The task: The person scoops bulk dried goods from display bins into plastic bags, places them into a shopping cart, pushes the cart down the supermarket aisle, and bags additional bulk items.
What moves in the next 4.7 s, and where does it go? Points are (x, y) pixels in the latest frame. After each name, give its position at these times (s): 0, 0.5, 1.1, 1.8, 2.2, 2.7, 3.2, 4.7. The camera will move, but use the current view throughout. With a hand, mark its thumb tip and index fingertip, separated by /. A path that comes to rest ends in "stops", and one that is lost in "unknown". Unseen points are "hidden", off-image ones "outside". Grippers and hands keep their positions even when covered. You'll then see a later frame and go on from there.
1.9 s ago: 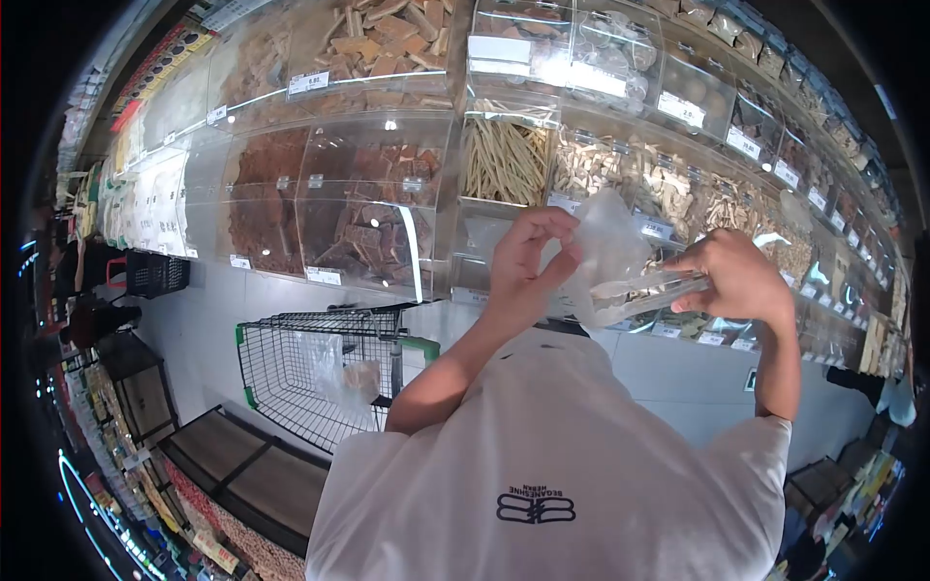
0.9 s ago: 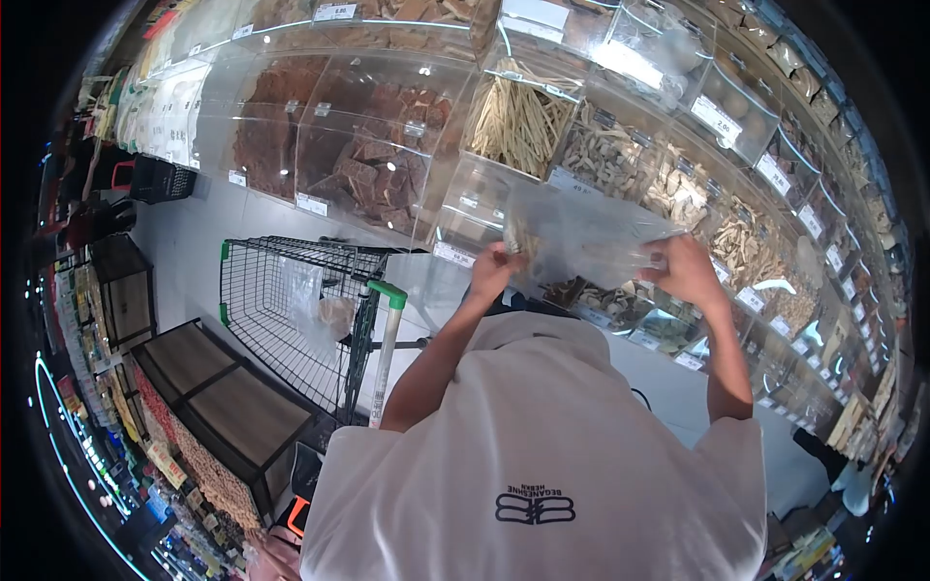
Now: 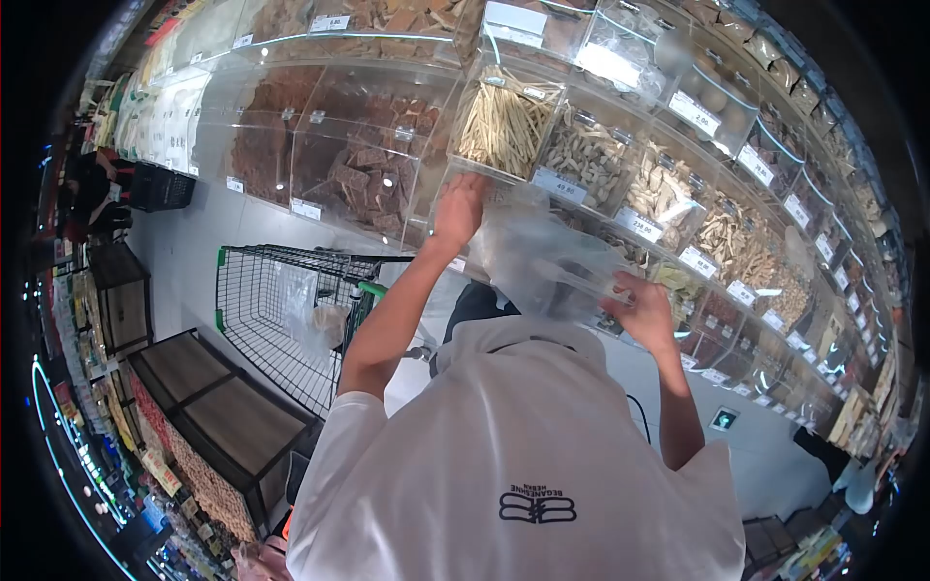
clear plastic tongs: (581, 282) (562, 266) (506, 242) (511, 234) (508, 228) (544, 258) (564, 299) (550, 135)
clear plastic bag: (541, 259) (546, 255) (498, 240) (494, 232) (491, 230) (496, 247) (502, 266) (498, 266)
bunch of pale dried root sticks: hidden hidden hidden (483, 232) (473, 221) (482, 233) (506, 259) hidden
left hand: (478, 200)/(488, 184) (521, 266)/(512, 243) (443, 251)/(444, 228) (420, 243)/(420, 219) (424, 238)/(425, 214) (428, 234)/(429, 209) (439, 243)/(439, 216) (429, 247)/(430, 219)
right hand: (604, 306)/(618, 276) (579, 287)/(598, 257) (535, 255)/(551, 247) (518, 231)/(515, 218) (528, 222)/(534, 214) (587, 292)/(605, 277) (624, 361)/(623, 309) (575, 143)/(597, 132)

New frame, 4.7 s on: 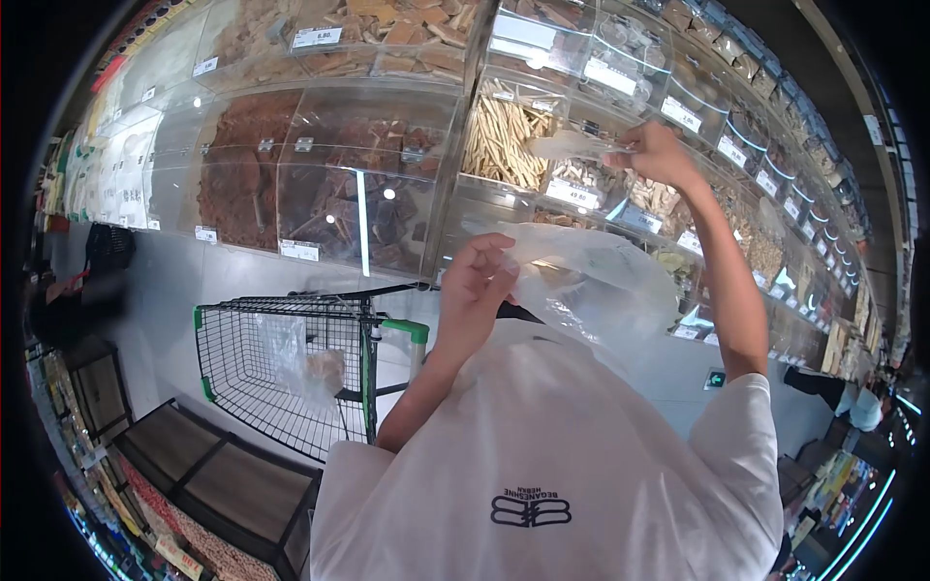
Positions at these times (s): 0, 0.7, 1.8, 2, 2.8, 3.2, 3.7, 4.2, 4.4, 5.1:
clear plastic tongs: (581, 148) (588, 273) (572, 266) (578, 258) (593, 245) (598, 238) (607, 246) (612, 254) (632, 276) (688, 284)
clear plastic bag: (593, 279) (569, 280) (581, 292) (587, 277) (583, 248) (580, 233) (577, 229) (554, 237) (579, 254) (584, 253)
bunch of pale dried root sticks: hidden (566, 258) (539, 245) (535, 243) (528, 219) (526, 204) (544, 203) (535, 226) (573, 259) (612, 256)
left hand: (514, 270)/(512, 241) (520, 290)/(520, 258) (537, 293)/(536, 254) (451, 239)/(441, 215) (493, 234)/(497, 237) (521, 260)/(530, 252) (489, 261)/(487, 260) (593, 280)/(593, 229) (547, 252)/(549, 209) (547, 223)/(545, 193)
right hand: (609, 155)/(622, 143) (614, 293)/(617, 278) (598, 286)/(592, 276) (608, 277)/(613, 262) (632, 263)/(631, 242) (611, 255)/(619, 240) (643, 255)/(642, 243) (637, 271)/(640, 250) (660, 295)/(663, 267) (727, 311)/(729, 275)

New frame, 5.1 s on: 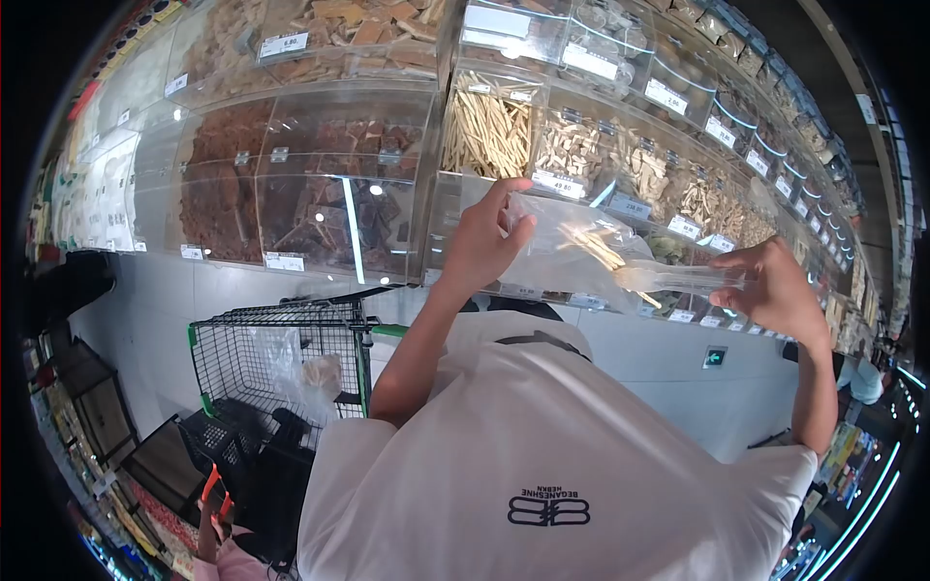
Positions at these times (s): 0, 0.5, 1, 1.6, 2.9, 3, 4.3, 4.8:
clear plastic tongs: (680, 277) (669, 293) (700, 291) (632, 181) (617, 245) (623, 245) (570, 278) (556, 274)
clear plastic bag: (570, 250) (559, 250) (547, 247) (540, 290) (541, 242) (542, 243) (585, 262) (581, 250)
bunch of pale dried root sticks: (599, 251) (577, 260) (604, 242) (553, 140) hidden hidden hidden hidden
left hand: (529, 221)/(526, 190) (528, 198)/(527, 186) (518, 199)/(521, 179) (509, 259)/(514, 237) (492, 277)/(505, 242) (491, 281)/(506, 247) (506, 276)/(502, 273) (498, 251)/(502, 249)
right hand: (721, 304)/(723, 266) (711, 319)/(711, 285) (739, 328)/(742, 283) (669, 198)/(671, 180) (657, 279)/(661, 249) (664, 275)/(666, 250) (590, 293)/(598, 272) (575, 287)/(580, 262)

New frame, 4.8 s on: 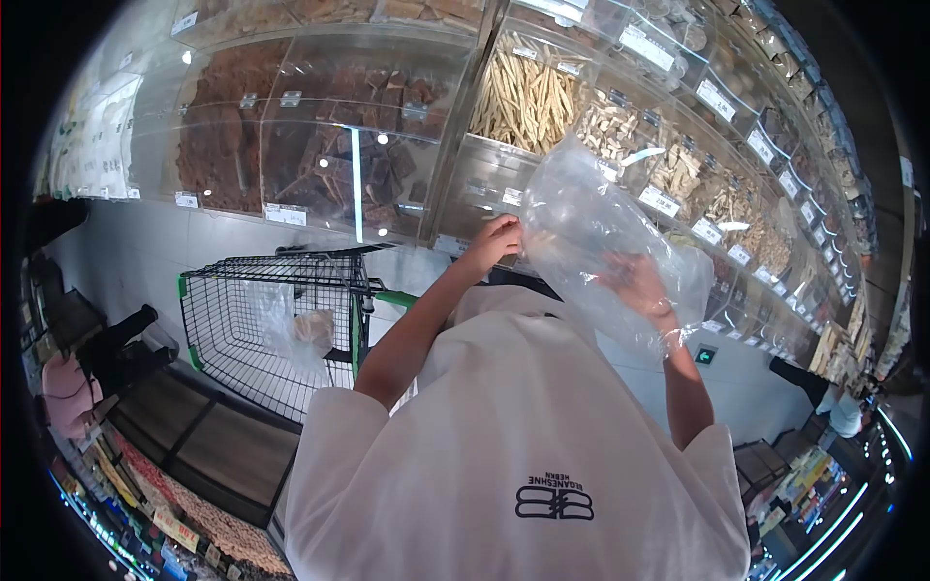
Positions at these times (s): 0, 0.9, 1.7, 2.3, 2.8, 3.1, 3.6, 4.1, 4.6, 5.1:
clear plastic tongs: (578, 260) (569, 254) (569, 256) (567, 254) (563, 256) (570, 251) (609, 247) (569, 250) (562, 257) (580, 259)
clear plastic bag: (607, 240) (593, 235) (592, 236) (588, 232) (587, 238) (581, 233) (558, 232) (579, 239) (578, 241) (588, 242)
left hand: (520, 226)/(523, 224) (496, 216)/(500, 215) (512, 219)/(510, 219) (502, 211)/(504, 211) (510, 219)/(509, 219) (490, 211)/(495, 212) (465, 209)/(468, 210) (512, 224)/(515, 214) (524, 240)/(522, 224) (537, 228)/(526, 219)
right hand: (596, 277)/(604, 252) (597, 280)/(597, 265) (588, 279)/(591, 264) (605, 279)/(596, 264) (589, 268)/(585, 259) (601, 270)/(599, 261) (629, 282)/(624, 275) (597, 269)/(589, 264) (592, 278)/(584, 279) (601, 288)/(605, 279)

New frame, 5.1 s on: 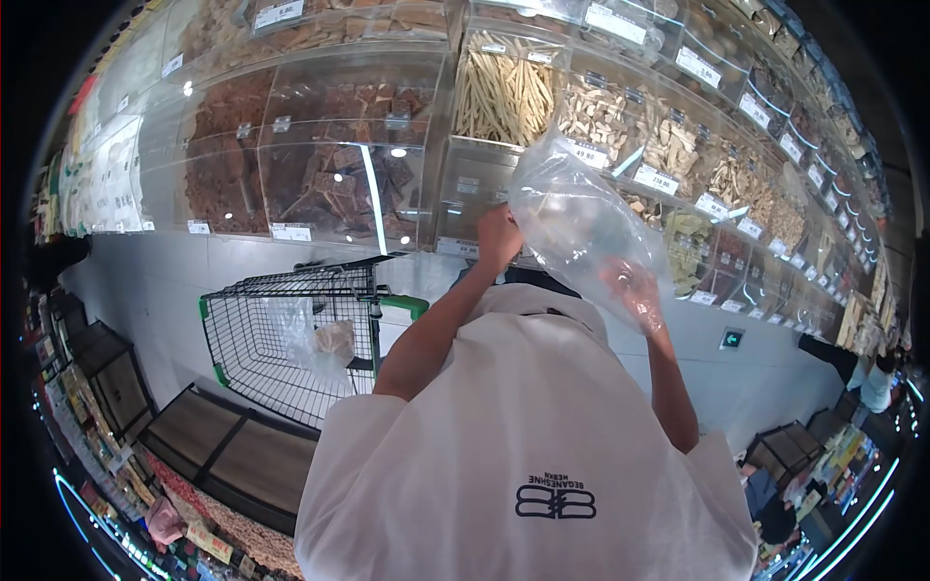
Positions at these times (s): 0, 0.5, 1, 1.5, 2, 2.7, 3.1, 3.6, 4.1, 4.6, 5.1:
clear plastic tongs: (578, 247) (565, 254) (595, 251) (609, 258) (644, 298) (654, 215) (538, 88) (552, 82) (528, 75) (531, 146) (540, 146)
clear plastic bag: (584, 229) (580, 234) (550, 221) (539, 211) (529, 209) (525, 231) (524, 247) (522, 248) (520, 245) stops
left hand: (532, 221)/(521, 213) (518, 231)/(523, 223) (480, 202)/(480, 197) (597, 316)/(609, 295) (566, 260)/(574, 241) (554, 289)/(565, 262) (526, 290)/(532, 260) (525, 287)/(530, 259) (520, 283)/(525, 255) stops
right hand: (601, 274)/(607, 265) (597, 271)/(594, 272) (618, 277)/(613, 270) (638, 286)/(632, 275) (669, 320)/(672, 305) (703, 247)/(696, 227) (569, 89)/(576, 94) (588, 93)/(599, 98) (549, 97)/(564, 76) (558, 168)/(564, 142) (564, 170)/(576, 153)

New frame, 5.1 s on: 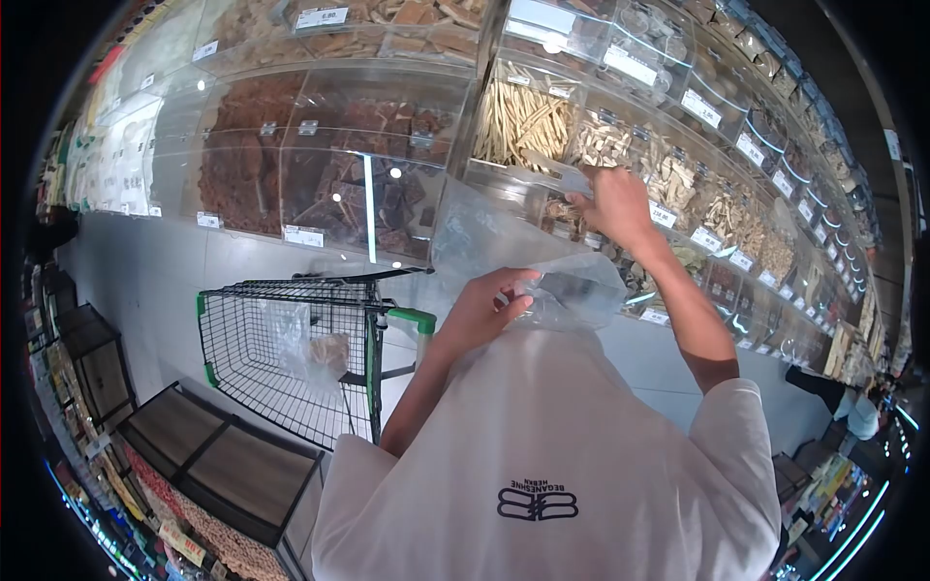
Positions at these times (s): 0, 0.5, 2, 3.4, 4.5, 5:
clear plastic bag: (529, 264) (551, 276) (639, 279) (386, 419) (255, 352) (229, 354)
wire shopping cart with green trim: (292, 352) (292, 352) (292, 352) (292, 352) (292, 352) (274, 368)
left hand: (529, 301)/(536, 275) (528, 308)/(535, 280) (494, 346)/(478, 311) (374, 436)/(384, 428) (245, 355)/(248, 362) (355, 445)/(352, 441)
right hand: (576, 198)/(588, 184) (585, 214)/(599, 187) (623, 48)/(626, 33) (442, 303)/(433, 310) (423, 376)/(427, 367) (361, 343)/(372, 329)

